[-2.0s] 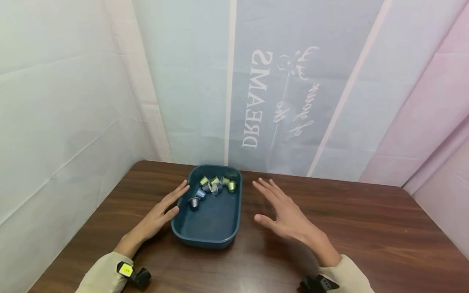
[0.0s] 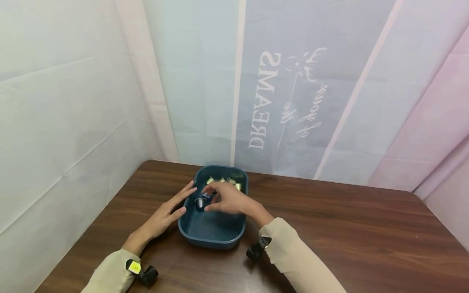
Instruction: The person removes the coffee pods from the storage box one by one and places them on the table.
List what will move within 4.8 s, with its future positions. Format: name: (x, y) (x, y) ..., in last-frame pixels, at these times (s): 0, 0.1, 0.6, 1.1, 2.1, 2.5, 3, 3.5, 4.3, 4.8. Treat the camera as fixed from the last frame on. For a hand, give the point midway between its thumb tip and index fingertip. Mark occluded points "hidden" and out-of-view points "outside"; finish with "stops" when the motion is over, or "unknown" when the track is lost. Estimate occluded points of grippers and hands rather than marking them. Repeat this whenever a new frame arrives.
dark metallic coffee pod: (200, 203) (200, 203) (200, 203) (202, 208) (206, 206) (206, 206) (205, 208) (206, 203) (225, 182) (245, 173)
right hand: (205, 202) (204, 203) (201, 204) (201, 210) (203, 208) (202, 210) (203, 211) (204, 206) (225, 181) (248, 173)

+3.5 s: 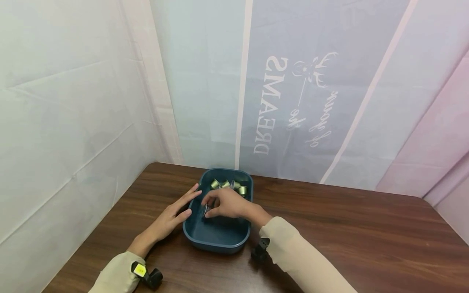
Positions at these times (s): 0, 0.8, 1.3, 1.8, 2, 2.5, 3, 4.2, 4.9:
dark metallic coffee pod: (207, 210) (226, 190) (247, 181) (266, 178) (269, 178) (271, 183) (273, 186) (270, 190) (271, 191)
right hand: (205, 213) (227, 188) (250, 181) (269, 179) (272, 180) (275, 185) (277, 188) (275, 193) (275, 194)

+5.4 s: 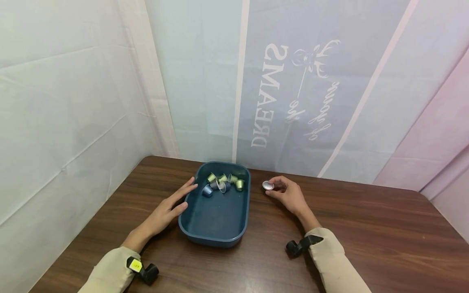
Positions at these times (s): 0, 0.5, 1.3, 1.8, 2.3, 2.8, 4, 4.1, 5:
blue coffee pod: (207, 190) (207, 190) (207, 190) (207, 190) (207, 190) (207, 190) (205, 197) (205, 200) (205, 205)
right hand: (272, 189) (275, 185) (259, 177) (228, 179) (214, 184) (206, 188) (204, 198) (204, 201) (204, 209)

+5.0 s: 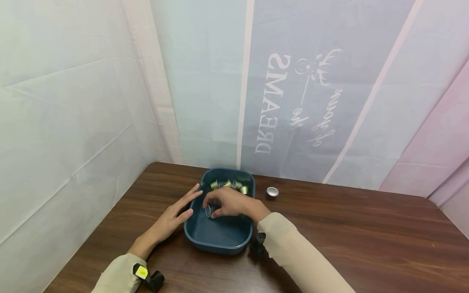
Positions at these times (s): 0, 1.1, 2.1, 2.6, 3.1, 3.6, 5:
blue coffee pod: (210, 211) (216, 206) (250, 190) (272, 182) (285, 182) (290, 185) (287, 194)
right hand: (209, 215) (216, 209) (255, 193) (276, 187) (289, 187) (294, 189) (290, 198)

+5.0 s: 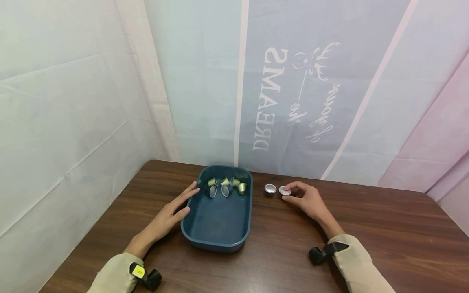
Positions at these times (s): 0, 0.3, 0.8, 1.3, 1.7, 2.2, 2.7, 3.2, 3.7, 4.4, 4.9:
right hand: (288, 196) (288, 196) (288, 195) (288, 195) (289, 193) (283, 188) (263, 186) (240, 186) (225, 188) (213, 191) (212, 193)

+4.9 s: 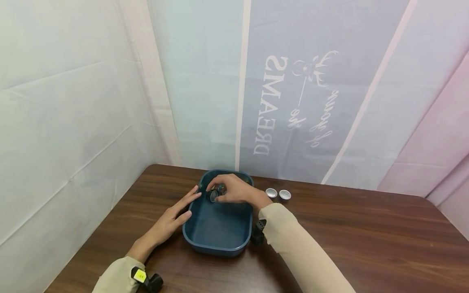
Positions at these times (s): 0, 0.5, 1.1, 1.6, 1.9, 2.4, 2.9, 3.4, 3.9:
dark gray coffee pod: (214, 196) (210, 200) (209, 205) (212, 206) (213, 207) (211, 208) (218, 199) (225, 196) (246, 192)
right hand: (213, 197) (212, 199) (211, 207) (213, 209) (213, 210) (212, 211) (218, 202) (225, 198) (247, 193)

